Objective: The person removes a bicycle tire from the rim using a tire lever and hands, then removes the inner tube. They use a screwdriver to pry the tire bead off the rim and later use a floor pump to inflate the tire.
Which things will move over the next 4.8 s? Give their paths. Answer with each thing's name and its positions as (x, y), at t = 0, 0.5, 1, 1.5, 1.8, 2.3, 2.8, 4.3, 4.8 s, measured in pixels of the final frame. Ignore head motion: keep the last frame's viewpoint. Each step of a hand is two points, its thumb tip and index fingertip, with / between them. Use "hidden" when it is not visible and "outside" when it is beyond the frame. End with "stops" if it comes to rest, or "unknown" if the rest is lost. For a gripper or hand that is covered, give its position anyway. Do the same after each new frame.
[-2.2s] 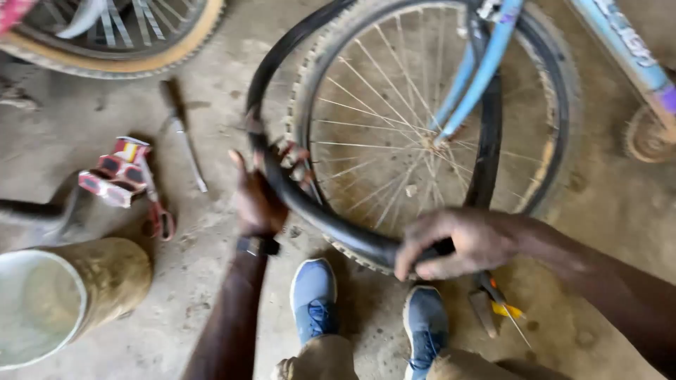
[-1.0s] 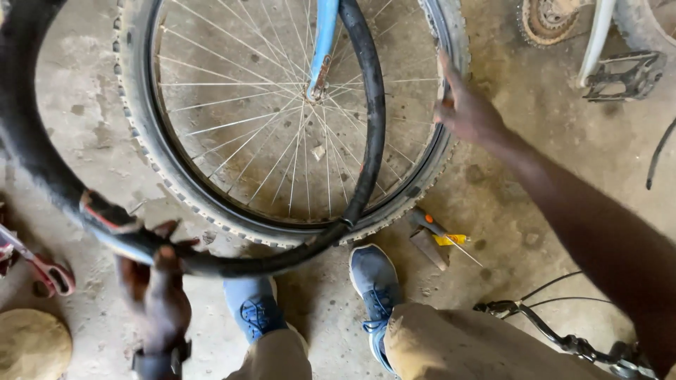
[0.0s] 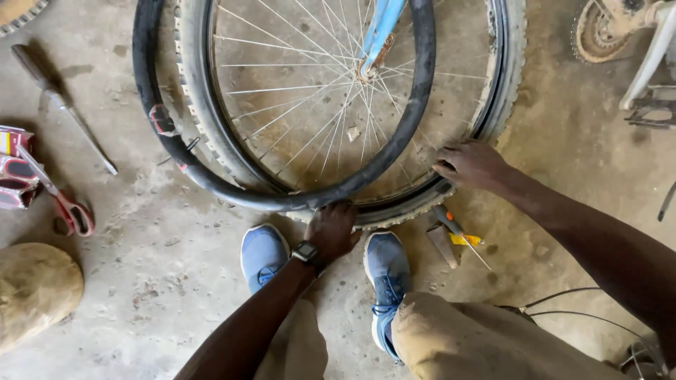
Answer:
black rubber inner tube: (296, 202) (296, 202) (296, 202) (296, 202) (296, 202) (264, 85) outside hidden hidden
spoked front wheel with knobby tire of the blue bicycle: (359, 74) (383, 60) (376, 65) (366, 58) (363, 71) stops
left hand: (358, 232)/(352, 208) (296, 157)/(273, 159) (335, 207)/(320, 210) (245, 154)/(235, 155) (271, 164)/(266, 153) (148, 37)/(135, 59) (251, 52)/(206, 2) outside outside
right hand: (439, 163)/(441, 159) (374, 213)/(375, 218) (386, 202)/(401, 202) (426, 166)/(446, 189) (399, 114)/(403, 124) (377, 68)/(378, 80) (326, 81)/outside unknown

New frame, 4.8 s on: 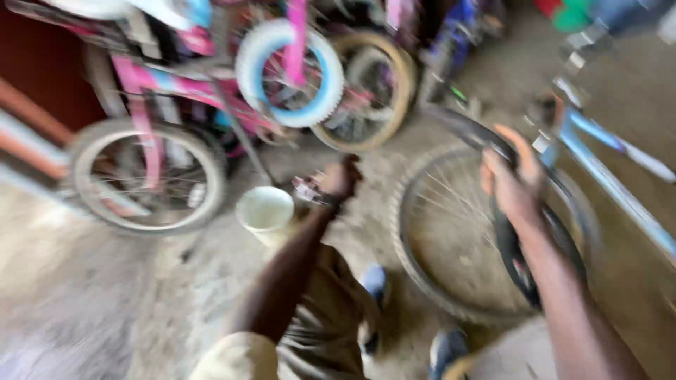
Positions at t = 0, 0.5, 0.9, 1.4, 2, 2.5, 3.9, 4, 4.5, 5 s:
black rubber inner tube: (512, 185) (447, 225) (374, 204) (455, 237) (475, 302) (500, 256) (506, 265) (510, 264) (505, 282) (501, 281)
left hand: (354, 164)/(356, 160) (420, 97)/(440, 103) (398, 166)/(396, 178) (426, 171)/(416, 165) (410, 256)/(408, 256) (438, 232)/(430, 230) (460, 293)/(469, 289) (467, 290)/(471, 288) (447, 300)/(472, 298) (460, 298)/(475, 293)
right hand: (486, 143)/(494, 118) (469, 149)/(464, 144) (398, 216)/(410, 177) (454, 283)/(472, 261) (524, 331)/(529, 319) (550, 306)/(560, 293) (543, 310)/(545, 300) (542, 309)/(542, 302) (537, 325)/(535, 325) (518, 342)/(529, 324)

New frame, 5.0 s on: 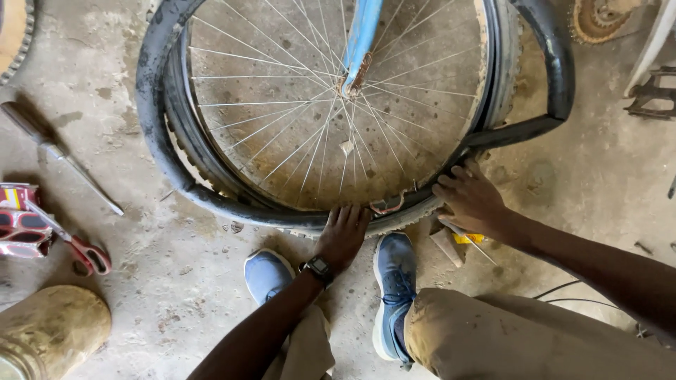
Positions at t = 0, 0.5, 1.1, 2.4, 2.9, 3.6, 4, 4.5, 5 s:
black rubber inner tube: (386, 206) (388, 213) (409, 206) (418, 223) (418, 227) (419, 226) stops
spoked front wheel with knobby tire of the blue bicycle: (345, 92) (348, 97) (353, 98) (369, 91) (370, 90) (371, 90) (377, 89) stops
left hand: (357, 224)/(366, 207) (347, 238)/(357, 228) (385, 209)/(395, 198) (407, 228)/(398, 213) (407, 229)/(398, 214) (409, 228)/(399, 213) (408, 227)/(400, 214) (411, 227)/(402, 213) (414, 224)/(405, 213)
right hand: (439, 213)/(437, 185) (432, 218)/(418, 199) (421, 223)/(413, 211) (426, 235)/(427, 235) (426, 234)/(429, 239) (428, 232)/(430, 239) (430, 232)/(431, 238) (431, 230)/(431, 236) (432, 226)/(434, 227)

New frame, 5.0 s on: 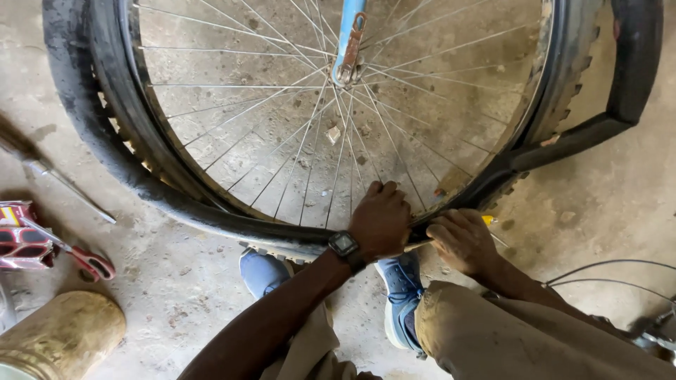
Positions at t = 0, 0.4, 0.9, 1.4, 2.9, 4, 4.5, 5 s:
black rubber inner tube: (418, 229) (414, 232) (377, 225) (375, 228) (361, 233) (375, 232) stops
spoked front wheel with knobby tire of the blue bicycle: (341, 77) (339, 72) (315, 62) (329, 81) (338, 88) (341, 81) (337, 81) (342, 85)
left hand: (407, 229)/(397, 216) (404, 219)/(394, 211) (372, 208)/(368, 206) (367, 213)/(364, 212) (359, 265)/(369, 245) (360, 219)/(363, 215) (360, 220)/(365, 215) (366, 215)/(367, 215)
right hand: (428, 231)/(430, 233) (418, 226)/(426, 224) (386, 247)/(381, 231) (392, 223)/(388, 207) (391, 225)/(399, 218) (389, 226)/(396, 216) (381, 232)/(395, 218) (391, 226)/(394, 219)

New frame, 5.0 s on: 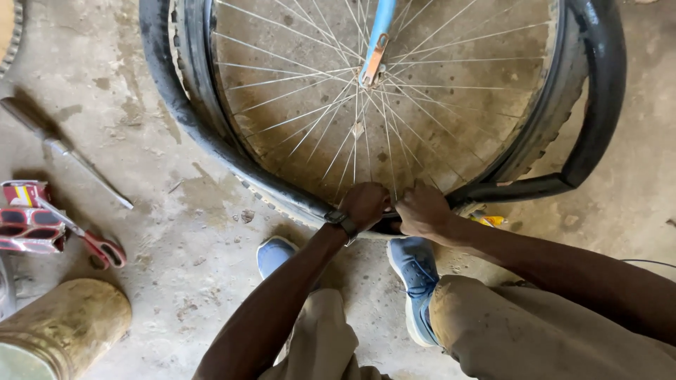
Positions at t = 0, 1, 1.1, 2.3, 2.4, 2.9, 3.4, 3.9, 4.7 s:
black rubber inner tube: (390, 222) (388, 219) (388, 224) (384, 224) (385, 222) (388, 220) (384, 222) (423, 209) (353, 259)
spoked front wheel with knobby tire of the blue bicycle: (368, 80) (369, 78) (370, 81) (365, 81) (365, 82) (380, 80) (383, 83) (363, 78) (444, 112)
left hand: (385, 203)/(386, 205) (384, 202)/(381, 209) (384, 202)/(380, 210) (379, 205)/(377, 211) (380, 204)/(378, 210) (381, 202)/(377, 209) (366, 216)/(367, 209) (392, 242)/(398, 217) (426, 261)/(419, 224)
right hand: (408, 215)/(411, 209) (401, 220)/(411, 208) (401, 221)/(409, 210) (390, 226)/(404, 214) (390, 225)/(402, 212) (385, 220)/(395, 208) (401, 219)/(399, 208) (492, 185)/(499, 183) (479, 202)/(414, 184)

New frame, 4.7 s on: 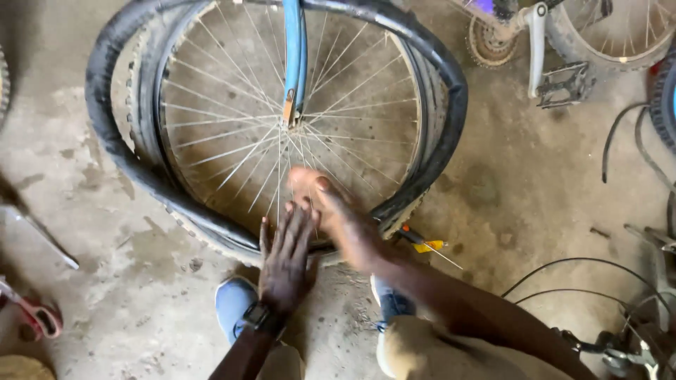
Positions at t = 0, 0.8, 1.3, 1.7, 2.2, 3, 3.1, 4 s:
black rubber inner tube: (238, 236) (367, 215) (374, 220) (219, 246) (177, 214) (133, 202) (141, 189) (112, 171)
spoked front wheel with knobby tire of the blue bicycle: (289, 123) (282, 125) (292, 126) (276, 128) (276, 128) (267, 125) (267, 111) (265, 114)
left hand: (322, 256)/(305, 218) (339, 269)/(348, 235) (326, 266)/(346, 242) (281, 263)/(281, 245) (167, 246)/(185, 227) (179, 235)/(180, 216) (182, 238)/(184, 218) (187, 236)/(188, 219)
right hand: (323, 181)/(290, 182) (412, 197)/(398, 157) (407, 193)/(413, 185) (361, 232)/(352, 226) (208, 234)/(209, 235) (168, 212)/(176, 206) (138, 183)/(144, 170) (112, 189)/(116, 179)

